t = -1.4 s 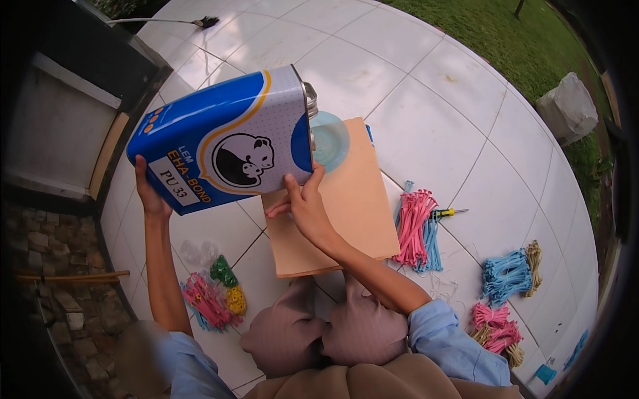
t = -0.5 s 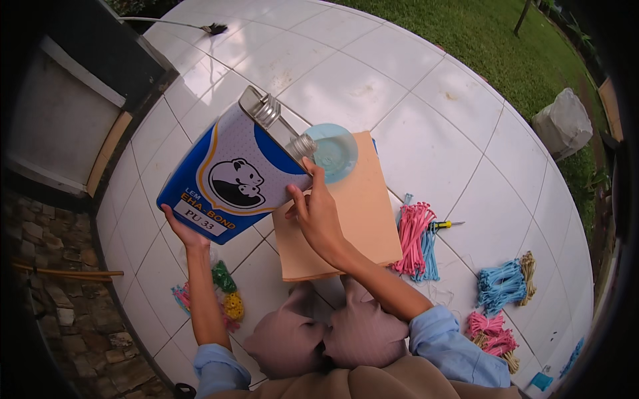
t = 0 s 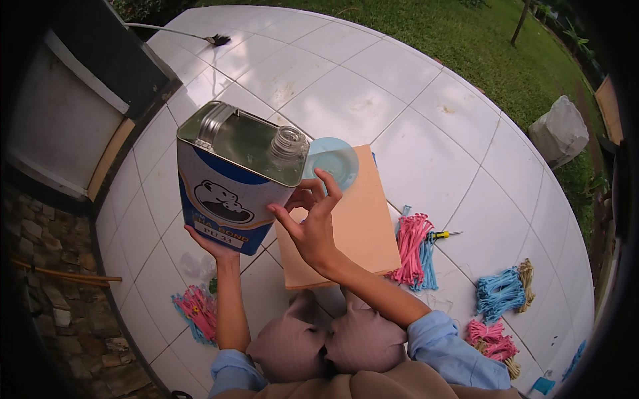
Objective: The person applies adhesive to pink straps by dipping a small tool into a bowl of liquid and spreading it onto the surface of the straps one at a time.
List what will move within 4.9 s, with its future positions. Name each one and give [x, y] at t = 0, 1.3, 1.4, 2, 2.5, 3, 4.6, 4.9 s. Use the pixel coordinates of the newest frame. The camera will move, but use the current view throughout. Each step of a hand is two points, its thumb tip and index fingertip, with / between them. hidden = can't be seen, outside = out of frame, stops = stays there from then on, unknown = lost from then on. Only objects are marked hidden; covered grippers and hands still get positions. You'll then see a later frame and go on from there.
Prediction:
blue and white metal glue can: [238, 180] [201, 240] [203, 243] [230, 234] stops
small blue and white can cap: hidden [311, 233] [311, 233] [311, 233] [311, 233] [311, 233] [233, 209] [236, 206]
left hand: [184, 226]/[200, 202] [174, 261]/[184, 243] [181, 261]/[187, 246] [218, 244]/[208, 243] [260, 246]/[243, 232] [310, 245]/[280, 218] [234, 212]/[225, 206] [237, 209]/[230, 206]
right hand: [274, 206]/[315, 166] [212, 253]/[206, 202] [223, 253]/[212, 198] [255, 247]/[249, 195] [321, 219]/[311, 196] [371, 236]/[386, 205] [240, 215]/[230, 202] [239, 214]/[229, 200]

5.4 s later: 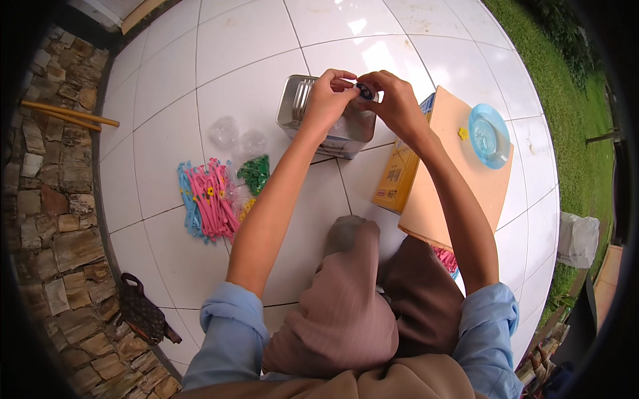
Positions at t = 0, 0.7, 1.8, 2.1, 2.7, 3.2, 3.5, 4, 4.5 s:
blue and white metal glue can: [327, 120] [327, 120] [331, 106] [326, 78] stops
small blue and white can cap: [365, 91] [365, 92] [364, 79] [358, 50] [352, 38] stops
left hand: [360, 91]/[355, 79] [362, 93]/[352, 81] [318, 105]/[291, 103] [309, 78]/[290, 75] [331, 81]/[294, 79] [428, 177]/[422, 128] [418, 180]/[395, 124] [473, 208]/[497, 177] [454, 255]/[464, 241]
right hand: [361, 102]/[361, 83] [368, 104]/[359, 82] [337, 126]/[392, 82] [327, 94]/[383, 58] [364, 105]/[393, 65] [497, 184]/[508, 182] [460, 192]/[481, 185] [497, 225]/[495, 215] [457, 249]/[460, 245]

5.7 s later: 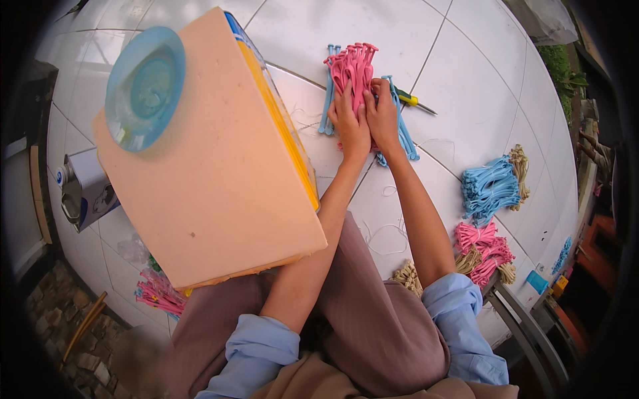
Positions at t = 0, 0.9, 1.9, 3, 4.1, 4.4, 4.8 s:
pink sandal strap: hidden [586, 105] [411, 359] hidden hidden [244, 152] [274, 144]
pink sandal strap: hidden [590, 120] hidden [273, 396] [497, 296] hidden hidden
left hand: [362, 108]/[349, 84] [597, 135]/[562, 65] unknown
right hand: [366, 93]/[370, 85] [572, 120]/[558, 99] [441, 386]/[418, 330] unknown

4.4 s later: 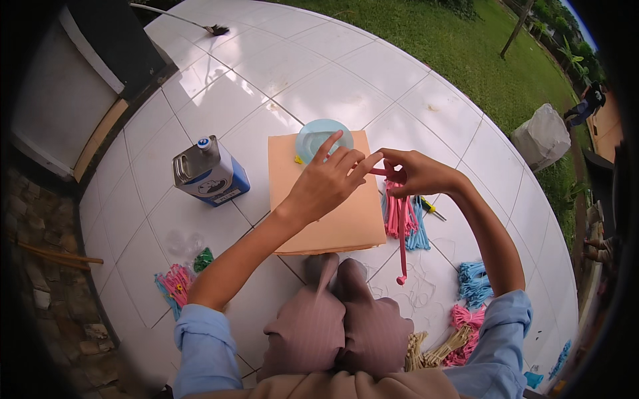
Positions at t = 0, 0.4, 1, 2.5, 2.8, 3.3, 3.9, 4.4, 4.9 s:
peach foam board: [326, 195] [326, 195] [323, 206] stops
translucent blue bowl: [324, 142] [324, 142] [324, 142] [324, 142] [324, 142] [324, 142] [322, 154] [339, 153] [341, 153]
pink sandal strap: [391, 176] [381, 190] [377, 218] [373, 184] stops
left hand: [357, 181]/[375, 158] [347, 203]/[348, 183] [338, 236]/[337, 212] [331, 202]/[343, 189] stops
right hand: [393, 194]/[376, 164] [388, 205]/[367, 183] [381, 224]/[367, 210] [378, 202]/[378, 182] [374, 211]/[379, 183] [373, 212]/[377, 183] [366, 190]/[353, 177] [375, 193]/[369, 180] [352, 184]/[355, 162]

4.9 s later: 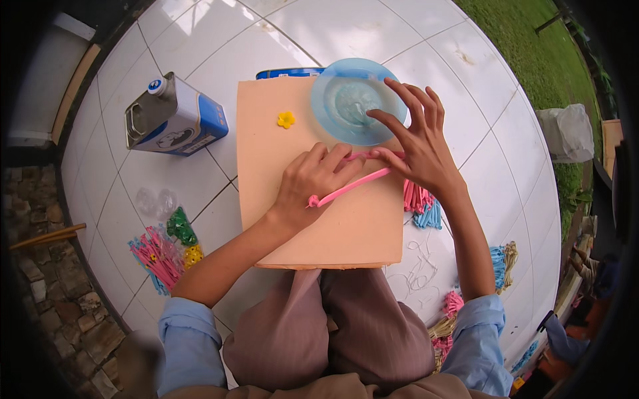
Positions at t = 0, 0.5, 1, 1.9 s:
right hand: [369, 153]/[377, 117] [373, 150]/[377, 114] [404, 161]/[396, 140] [388, 183]/[382, 155]

